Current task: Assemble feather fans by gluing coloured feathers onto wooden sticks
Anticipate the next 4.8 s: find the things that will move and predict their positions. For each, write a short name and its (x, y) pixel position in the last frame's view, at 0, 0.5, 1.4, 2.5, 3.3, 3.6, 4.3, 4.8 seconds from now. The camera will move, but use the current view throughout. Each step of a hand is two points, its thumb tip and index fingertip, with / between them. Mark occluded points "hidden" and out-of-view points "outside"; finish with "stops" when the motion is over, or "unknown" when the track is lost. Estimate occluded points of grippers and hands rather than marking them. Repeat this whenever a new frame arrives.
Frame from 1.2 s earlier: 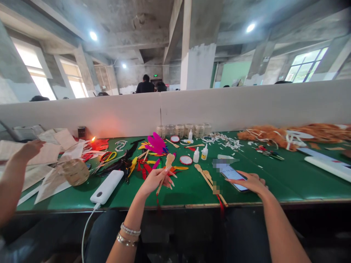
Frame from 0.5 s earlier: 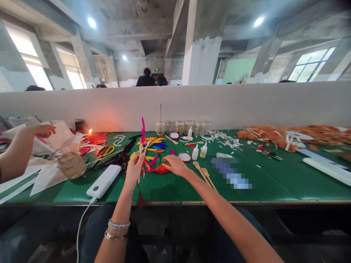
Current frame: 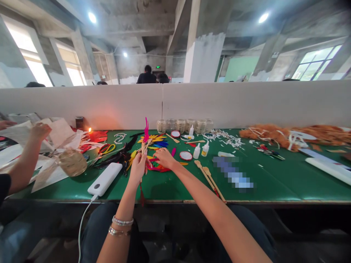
wooden fan stick with magenta feathers and red tassel: (144, 151) (147, 155) (146, 156) (147, 156) (149, 156) (149, 156) (154, 155) (160, 157)
single magenta feather: (154, 160) (157, 162) hidden (164, 161) (166, 162) (166, 162) (173, 162) (172, 170)
left hand: (147, 151)/(147, 158) (158, 166)/(153, 161) (150, 163)/(149, 163) (160, 161)/(152, 163) (161, 163)/(155, 162) (161, 163)/(154, 163) (167, 166)/(156, 165) (170, 171)/(159, 168)
right hand: (156, 161)/(154, 158) (177, 164)/(173, 163) (253, 183)/(259, 167) (234, 168)/(231, 156) (239, 172)/(238, 158) (242, 177)/(242, 161) (167, 164)/(171, 175) (167, 163)/(172, 175)

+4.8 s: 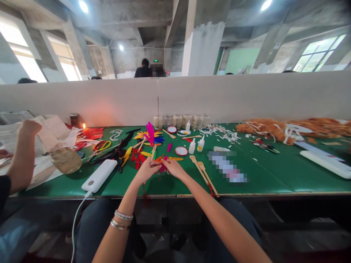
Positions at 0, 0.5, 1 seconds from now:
single magenta feather: (163, 165) (169, 159) (168, 157)
right hand: (161, 158)/(166, 170) (168, 150)/(172, 162) (168, 149)/(171, 160)

